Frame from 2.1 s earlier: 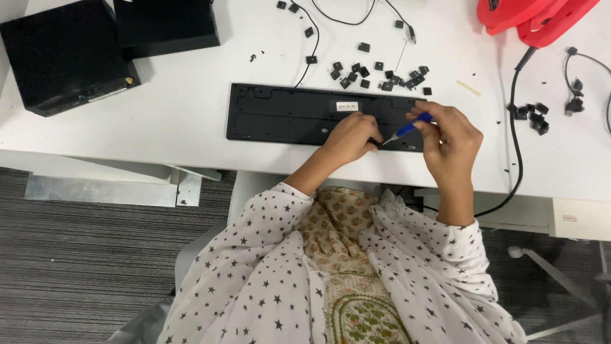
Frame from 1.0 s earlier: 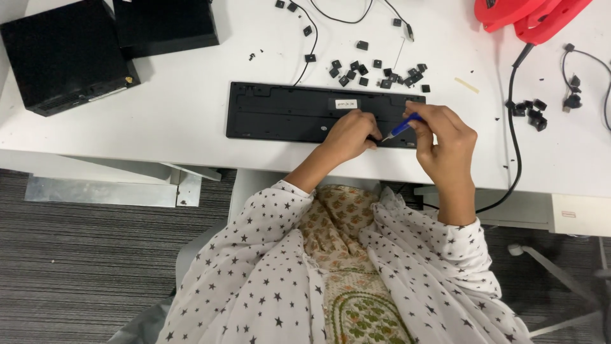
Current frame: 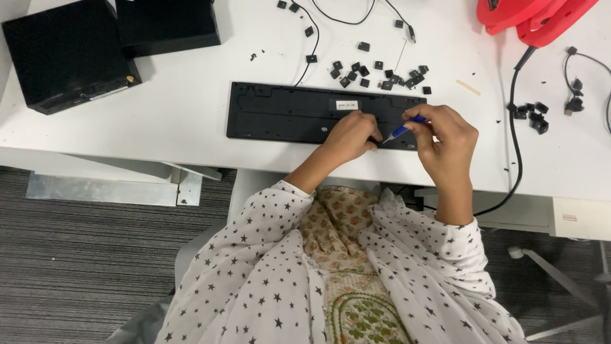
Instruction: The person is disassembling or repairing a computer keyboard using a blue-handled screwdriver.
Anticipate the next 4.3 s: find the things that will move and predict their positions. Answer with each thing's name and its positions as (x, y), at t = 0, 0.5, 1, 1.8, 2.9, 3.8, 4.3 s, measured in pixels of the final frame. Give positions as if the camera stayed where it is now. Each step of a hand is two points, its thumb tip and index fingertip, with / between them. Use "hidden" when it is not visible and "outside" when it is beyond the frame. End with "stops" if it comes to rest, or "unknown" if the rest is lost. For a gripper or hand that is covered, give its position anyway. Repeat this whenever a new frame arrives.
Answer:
right hand: (410, 117)/(411, 111) (407, 117)/(409, 109) (406, 122)/(410, 111) (406, 132)/(403, 117) (408, 126)/(405, 104) (409, 121)/(416, 94) (403, 116)/(423, 110)

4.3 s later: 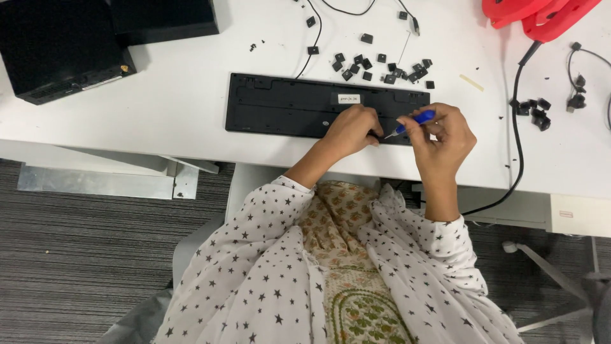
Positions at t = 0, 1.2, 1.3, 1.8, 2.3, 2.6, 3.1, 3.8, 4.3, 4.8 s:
blue-handled screwdriver: (408, 124) (416, 118) (413, 122) (415, 119) (416, 118) (415, 116) (410, 118) (415, 113) stops
left hand: (374, 147)/(380, 133) (410, 131)/(410, 125) (408, 131)/(410, 126) (413, 126)/(412, 112) (410, 125)/(416, 117) (414, 130)/(416, 120) (411, 128)/(424, 113) (405, 117)/(420, 108) (413, 123)/(424, 111) (415, 123)/(424, 107)
right hand: (404, 113)/(423, 108) (417, 106)/(434, 94) (425, 117)/(421, 104) (424, 105)/(434, 110) (422, 106)/(440, 108) (437, 111)/(432, 101) (416, 117)/(420, 107) (429, 111)/(428, 101) (419, 111)/(431, 89) (420, 101)/(441, 101)

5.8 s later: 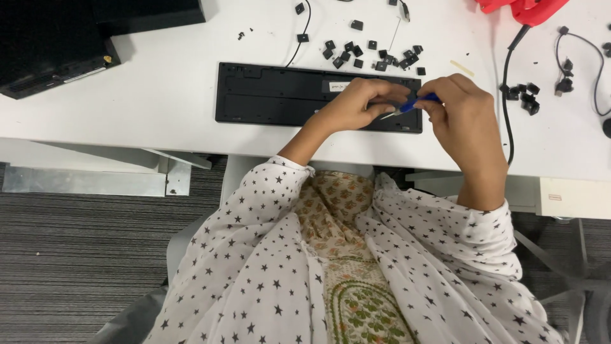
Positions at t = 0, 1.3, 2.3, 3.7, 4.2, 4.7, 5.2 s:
blue-handled screwdriver: (409, 107) (462, 105) (473, 104) (489, 114) (486, 115) stops
left hand: (393, 111)/(409, 92) (240, 46)/(235, 46) (226, 34)/(225, 33) (375, 73)/(373, 78) (379, 86)/(378, 78) (379, 91)/(379, 84) (379, 93)/(376, 87)
right hand: (416, 101)/(421, 94) (501, 106)/(479, 109) (497, 104)/(485, 107) (515, 115)/(503, 119) (514, 116)/(501, 119) (512, 116)/(499, 120) (511, 112)/(499, 116)

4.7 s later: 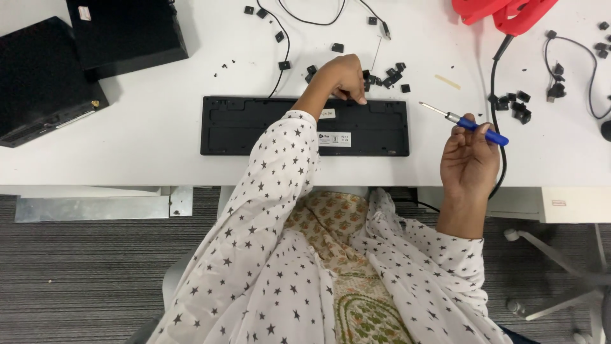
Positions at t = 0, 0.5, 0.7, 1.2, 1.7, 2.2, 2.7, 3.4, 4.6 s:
blue-handled screwdriver: (464, 122) (463, 119) (461, 118) (448, 110) (399, 84) (391, 83) (388, 83) (380, 81) (376, 83)
left hand: (363, 103)/(362, 97) (363, 106)/(359, 100) (364, 106)/(361, 99) (358, 81)/(360, 81) (350, 166)/(329, 104) stops
right hand: (490, 122)/(478, 127) (488, 118)/(478, 123) (486, 117)/(476, 121) (464, 108)/(463, 103) (399, 81)/(434, 53) (387, 81)/(417, 52) (390, 81)/(414, 52) (398, 69)/(396, 43) (388, 68)/(381, 56)

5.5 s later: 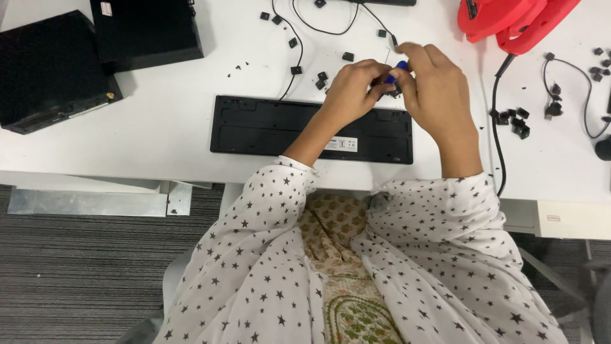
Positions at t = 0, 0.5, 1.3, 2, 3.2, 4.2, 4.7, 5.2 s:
blue-handled screwdriver: (392, 76) (397, 77) (391, 77) (387, 78) (389, 82) (470, 87) (455, 123) (428, 121)
black keyboard: (312, 130) (312, 130) (312, 130) (312, 130) (312, 130) (310, 125) (298, 129) (284, 137)
left hand: (389, 87)/(391, 77) (398, 87)/(398, 75) (399, 89)/(396, 69) (391, 83)/(391, 68) (387, 86)/(401, 78) (354, 162)/(349, 92) (331, 166)/(333, 104) (318, 173)/(318, 110)
right hand: (398, 68)/(410, 57) (394, 72)/(408, 54) (408, 71)/(402, 62) (396, 69)/(402, 67) (407, 72)/(419, 80) (503, 80)/(497, 80) (464, 116)/(456, 121) (418, 117)/(425, 116)

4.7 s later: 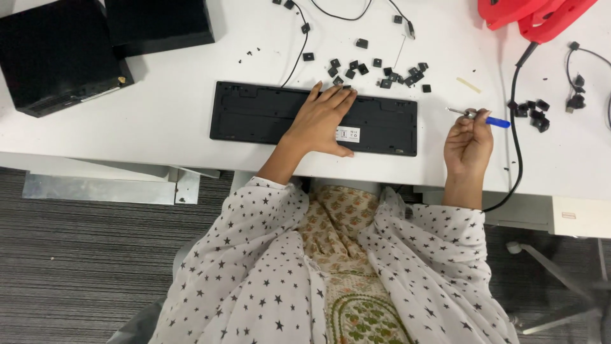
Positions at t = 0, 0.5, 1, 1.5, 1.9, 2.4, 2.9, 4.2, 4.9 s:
blue-handled screwdriver: (479, 118) (450, 114) (443, 112) (440, 111) (441, 114) (445, 120) stops
black keyboard: (314, 118) (299, 126) (287, 127) stops
left hand: (346, 157)/(351, 92) (332, 164)/(335, 99) (232, 57)/(230, 58) (239, 65)/(232, 64) (275, 63)/(274, 61) (380, 107)/(379, 103) (383, 100)/(387, 96) (381, 110)/(380, 109) (381, 116)/(371, 102)
right hand: (490, 110)/(481, 114) (440, 110)/(447, 108) (434, 110)/(439, 106) (433, 110)/(436, 108) (433, 111)/(437, 108) (439, 116)/(442, 114) stops

